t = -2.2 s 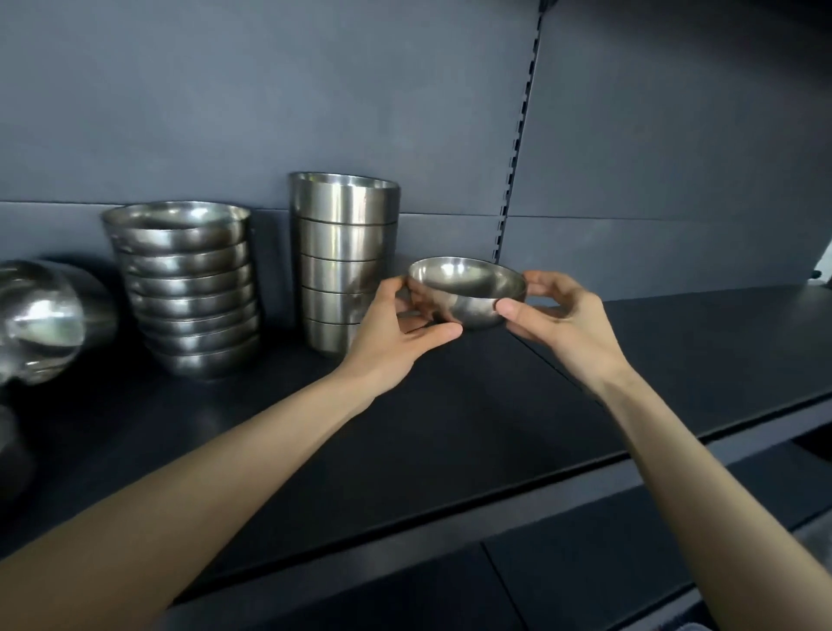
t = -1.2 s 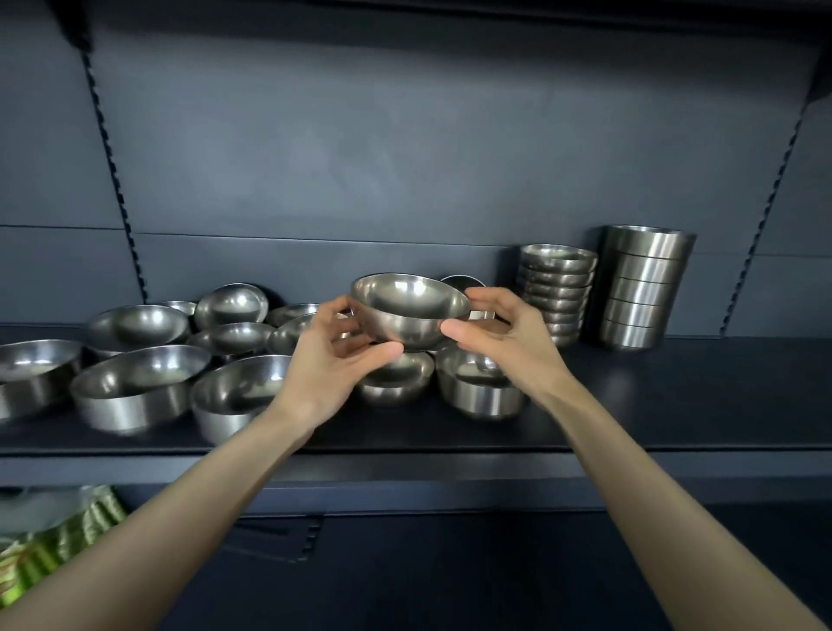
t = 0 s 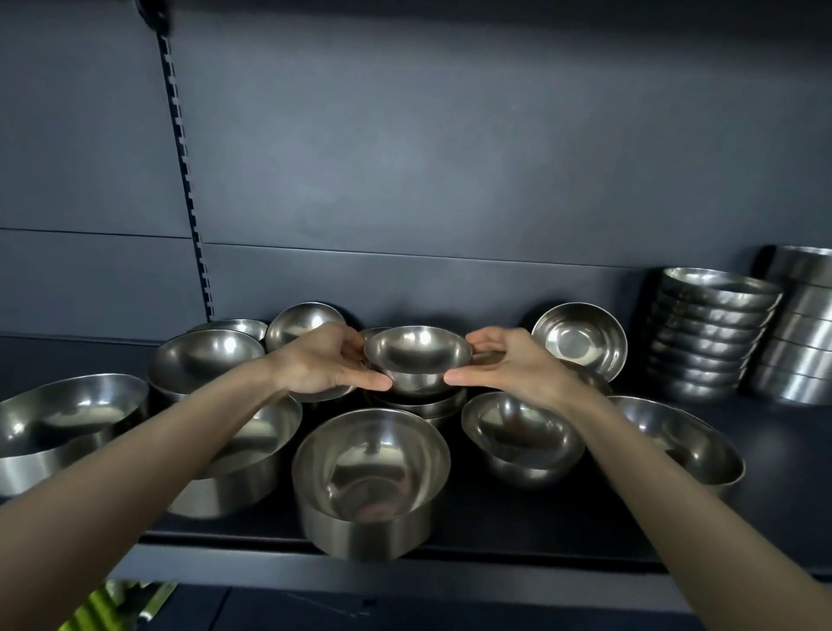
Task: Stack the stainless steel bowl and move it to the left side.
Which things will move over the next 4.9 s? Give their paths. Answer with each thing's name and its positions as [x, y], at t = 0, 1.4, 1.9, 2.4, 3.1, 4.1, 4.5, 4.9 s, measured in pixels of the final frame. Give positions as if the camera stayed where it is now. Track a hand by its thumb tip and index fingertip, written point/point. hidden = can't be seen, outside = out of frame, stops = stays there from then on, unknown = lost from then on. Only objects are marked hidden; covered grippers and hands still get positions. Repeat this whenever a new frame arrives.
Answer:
small steel bowl: [417, 358] [416, 359] [418, 362] [417, 362] [417, 360] [408, 312] [333, 311] [317, 328]
nested pair of small steel bowls: [419, 407] [419, 407] [419, 407] [419, 403] [418, 402] [403, 366] [327, 363] [315, 374]
left hand: [390, 383]/[388, 367] [387, 384]/[385, 366] [389, 386]/[392, 362] [386, 390]/[397, 352] [386, 390]/[397, 355] [379, 339]/[383, 315] [301, 335]/[303, 298] [285, 355]/[293, 324]
right hand: [445, 384]/[453, 352] [440, 380]/[450, 355] [457, 402]/[462, 358] [449, 412]/[449, 362] [443, 411]/[439, 358] [437, 363]/[439, 336] [366, 360]/[367, 334] [342, 371]/[347, 346]

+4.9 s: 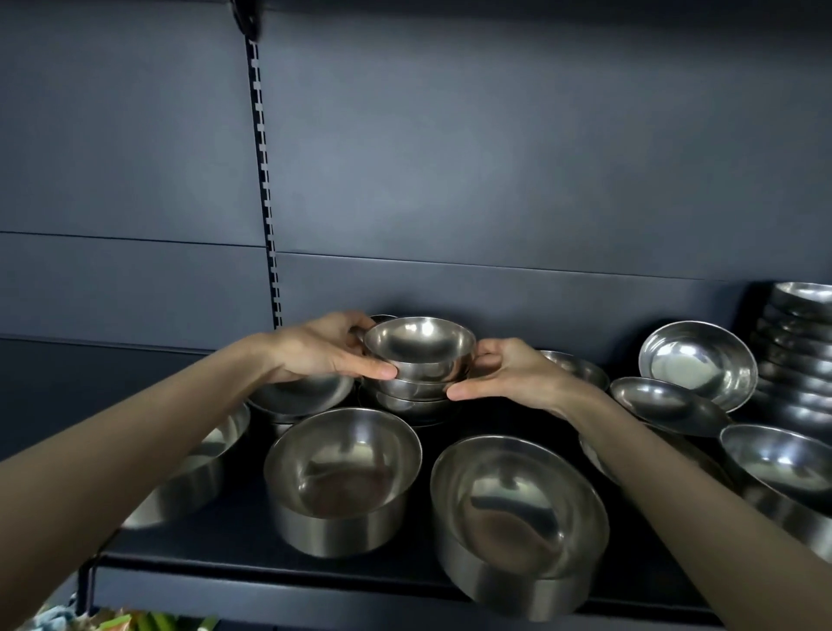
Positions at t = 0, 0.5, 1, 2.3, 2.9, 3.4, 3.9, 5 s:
small steel bowl: [419, 347] [438, 355] [442, 360] [442, 361] [442, 317] [368, 277] [276, 290] [288, 315]
nested pair of small steel bowls: [415, 396] [435, 403] [440, 409] [442, 410] [443, 369] [366, 336] [251, 345] [264, 365]
small steel bowl: [416, 419] [416, 419] [416, 419] [443, 433] [441, 399] [363, 371] [237, 378] [250, 396]
left hand: [391, 376]/[388, 341] [410, 383]/[412, 346] [416, 389]/[415, 349] [424, 396]/[424, 366] [425, 354]/[426, 321] [348, 322]/[341, 276] [226, 322]/[252, 293] [241, 346]/[270, 319]
right hand: [448, 394]/[448, 366] [468, 401]/[467, 375] [475, 410]/[474, 377] [468, 421]/[467, 386] [470, 378]/[466, 338] [399, 343]/[406, 301] [297, 355]/[321, 320] [305, 375]/[329, 341]

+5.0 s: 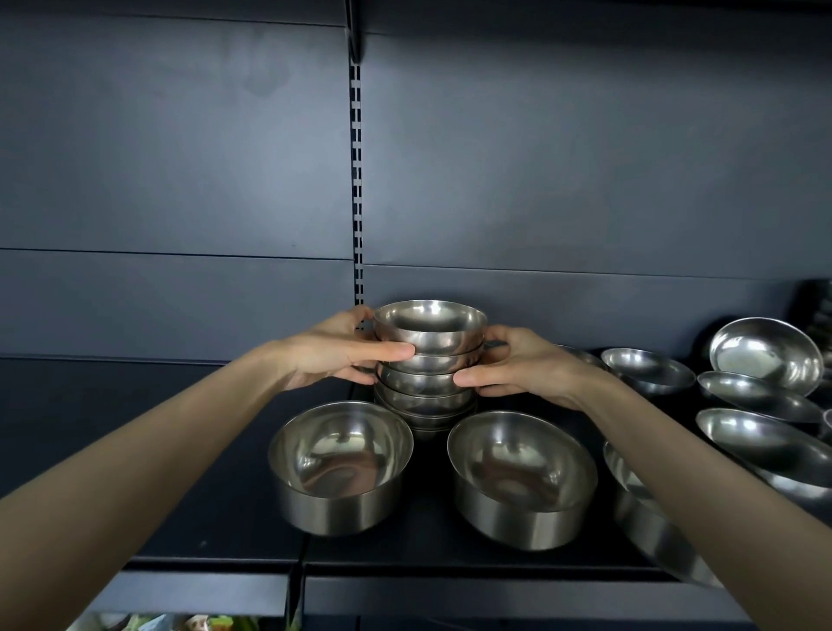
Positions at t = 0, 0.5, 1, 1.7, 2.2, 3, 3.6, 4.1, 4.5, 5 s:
small steel bowl: [430, 325] [430, 325] [429, 326] [429, 326] [428, 327] [427, 327] [428, 320] [487, 241] [509, 258] [485, 280]
nested pair of small steel bowls: [428, 373] [427, 375] [426, 376] [426, 376] [426, 377] [423, 375] [424, 367] [482, 287] [507, 296] [483, 316]
small steel bowl: [426, 403] [426, 404] [424, 405] [425, 405] [426, 405] [424, 403] [424, 396] [476, 320] [502, 325] [479, 340]
nested pair of small steel bowls: [426, 425] [426, 425] [426, 425] [426, 425] [426, 425] [426, 425] [427, 418] [473, 349] [500, 349] [478, 362]
left hand: [414, 356]/[402, 330] [411, 357]/[401, 329] [413, 358]/[402, 331] [415, 358]/[404, 331] [407, 368]/[404, 338] [399, 365]/[402, 335] [399, 354]/[402, 322] [463, 274]/[457, 251] [500, 286]/[483, 269] [477, 303]/[462, 294]
right hand: [455, 381]/[458, 349] [454, 381]/[458, 349] [454, 390]/[458, 351] [455, 391]/[462, 360] [450, 388]/[458, 344] [448, 385]/[452, 341] [451, 393]/[454, 339] [511, 317]/[514, 263] [537, 320]/[526, 274] [503, 335]/[499, 299]

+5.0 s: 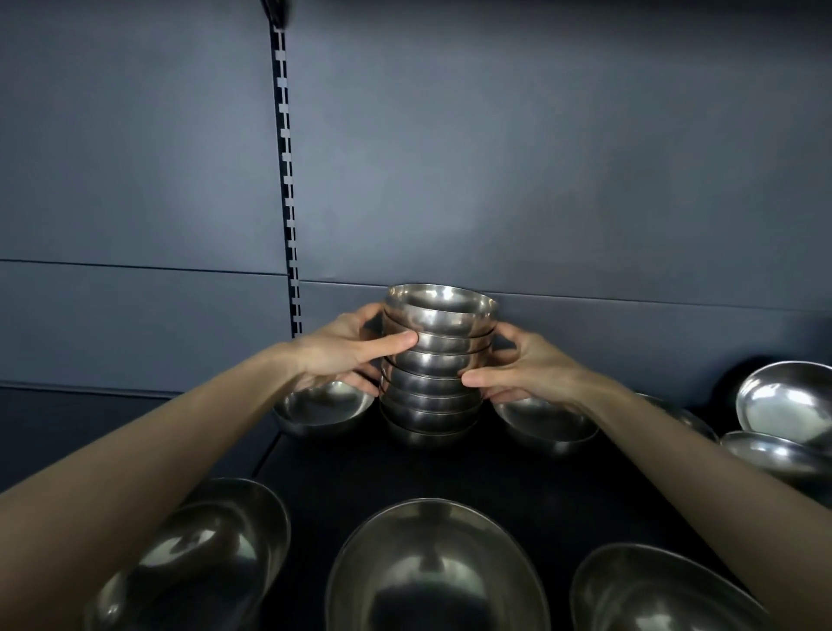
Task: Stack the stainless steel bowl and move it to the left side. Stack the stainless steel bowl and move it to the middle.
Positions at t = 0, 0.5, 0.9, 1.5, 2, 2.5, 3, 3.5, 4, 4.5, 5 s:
large straight-sided steel bowl: [663, 597] [663, 597] [663, 597] [663, 597] [663, 597] [663, 597] [663, 597] outside outside outside outside
left hand: [418, 343]/[413, 323] [415, 349]/[412, 327] [417, 346]/[413, 326] [405, 335]/[376, 325] [716, 513]/[633, 360] outside outside outside outside outside outside
right hand: [461, 380]/[466, 329] [460, 386]/[463, 333] [460, 383]/[462, 334] [508, 371]/[514, 318] outside/[815, 359] outside outside/[793, 609] outside outside outside outside

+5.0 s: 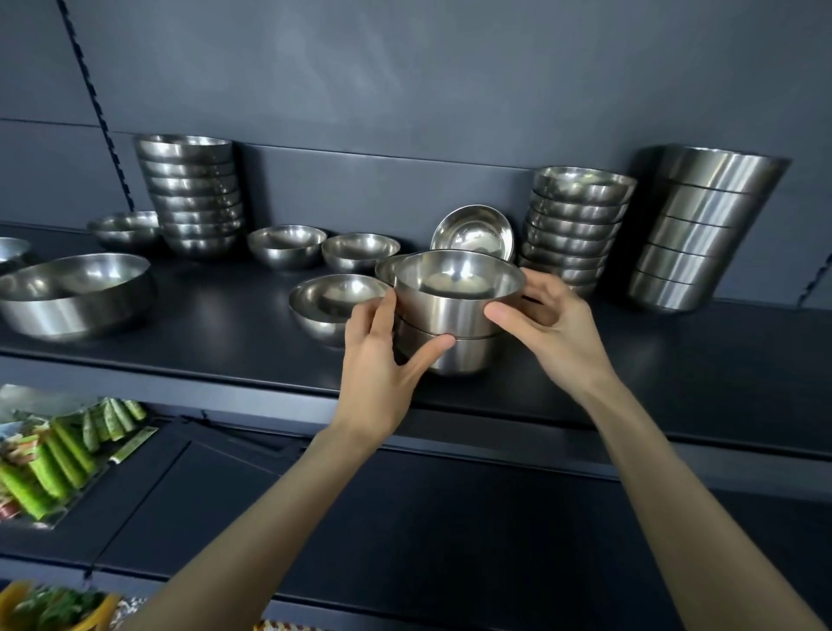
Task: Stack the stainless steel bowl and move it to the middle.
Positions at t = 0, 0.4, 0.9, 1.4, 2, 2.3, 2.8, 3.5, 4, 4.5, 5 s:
large straight-sided steel bowl: [458, 291] [458, 292] [458, 293] [441, 236] outside outside [16, 206] [77, 211] [120, 206] [55, 161] outside
large straight-sided steel bowl: [451, 350] [452, 349] [454, 351] [432, 313] outside outside [19, 270] [73, 264] [118, 259] [60, 221] outside
large straight-sided steel bowl: [75, 295] [75, 295] [75, 295] [75, 295] [75, 295] [75, 295] [75, 295] [75, 295] [124, 292] [70, 260] outside
left hand: [451, 336]/[396, 282] [459, 359]/[398, 306] [464, 364]/[410, 313] [428, 331]/[394, 274] outside outside outside/[2, 229] [38, 271]/[78, 230] [78, 281]/[114, 234] [29, 246]/[56, 207] outside
right hand: [488, 311]/[501, 271] [484, 322]/[497, 269] [482, 324]/[492, 281] [472, 270]/[492, 222] outside/[32, 213] outside outside/[98, 198] [48, 230]/[134, 206] [86, 244]/[178, 210] [44, 205]/[110, 177] outside

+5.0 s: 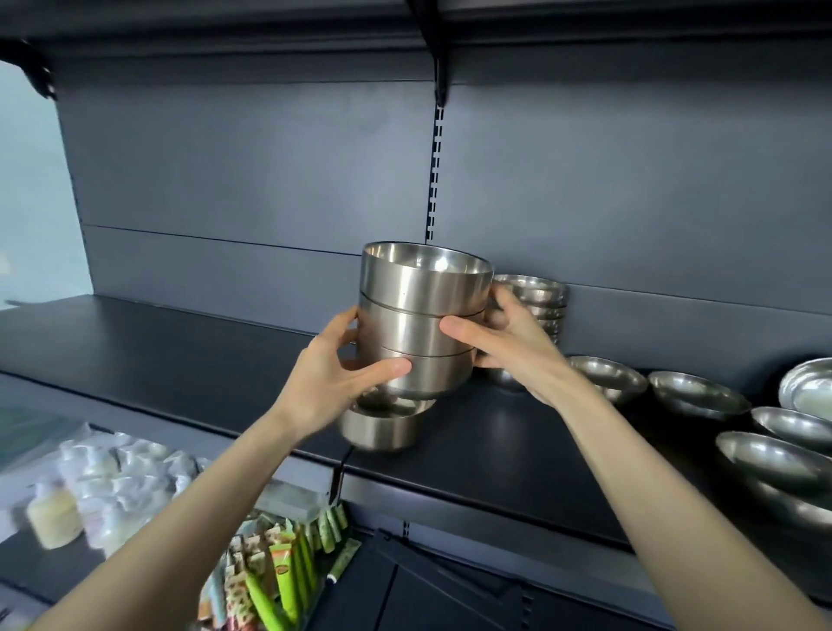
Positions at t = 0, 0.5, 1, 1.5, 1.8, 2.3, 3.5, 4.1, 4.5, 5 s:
large straight-sided steel bowl: [426, 277] [401, 314] [480, 329] [608, 335] [626, 330] [629, 331] [612, 333] stops
large straight-sided steel bowl: [420, 333] [389, 364] [467, 380] [599, 382] [622, 376] [624, 377] [612, 381] stops
large straight-sided steel bowl: [416, 375] [375, 399] [454, 415] [595, 417] [621, 410] [624, 410] [602, 417] stops
large straight-sided steel bowl: [385, 423] [379, 433] [453, 450] [588, 453] [615, 443] [619, 442] [590, 438] stops
shiny thin-rimmed steel bowl: [810, 388] [810, 388] [810, 388] [810, 388] [810, 388] [810, 388] [810, 388] [810, 388] outside outside
left hand: [412, 366]/[381, 310] [359, 388]/[356, 342] [437, 405]/[432, 346] [588, 411]/[561, 355] [610, 405]/[584, 352] [618, 404]/[587, 360] outside/[827, 370] [810, 387]/[778, 360] [802, 382]/[769, 370] [783, 371]/[774, 377]
right hand: [439, 324]/[458, 290] [390, 356]/[424, 319] [469, 368]/[504, 341] [622, 376]/[641, 349] [661, 368]/[663, 339] [670, 369]/[668, 337] outside outside outside outside

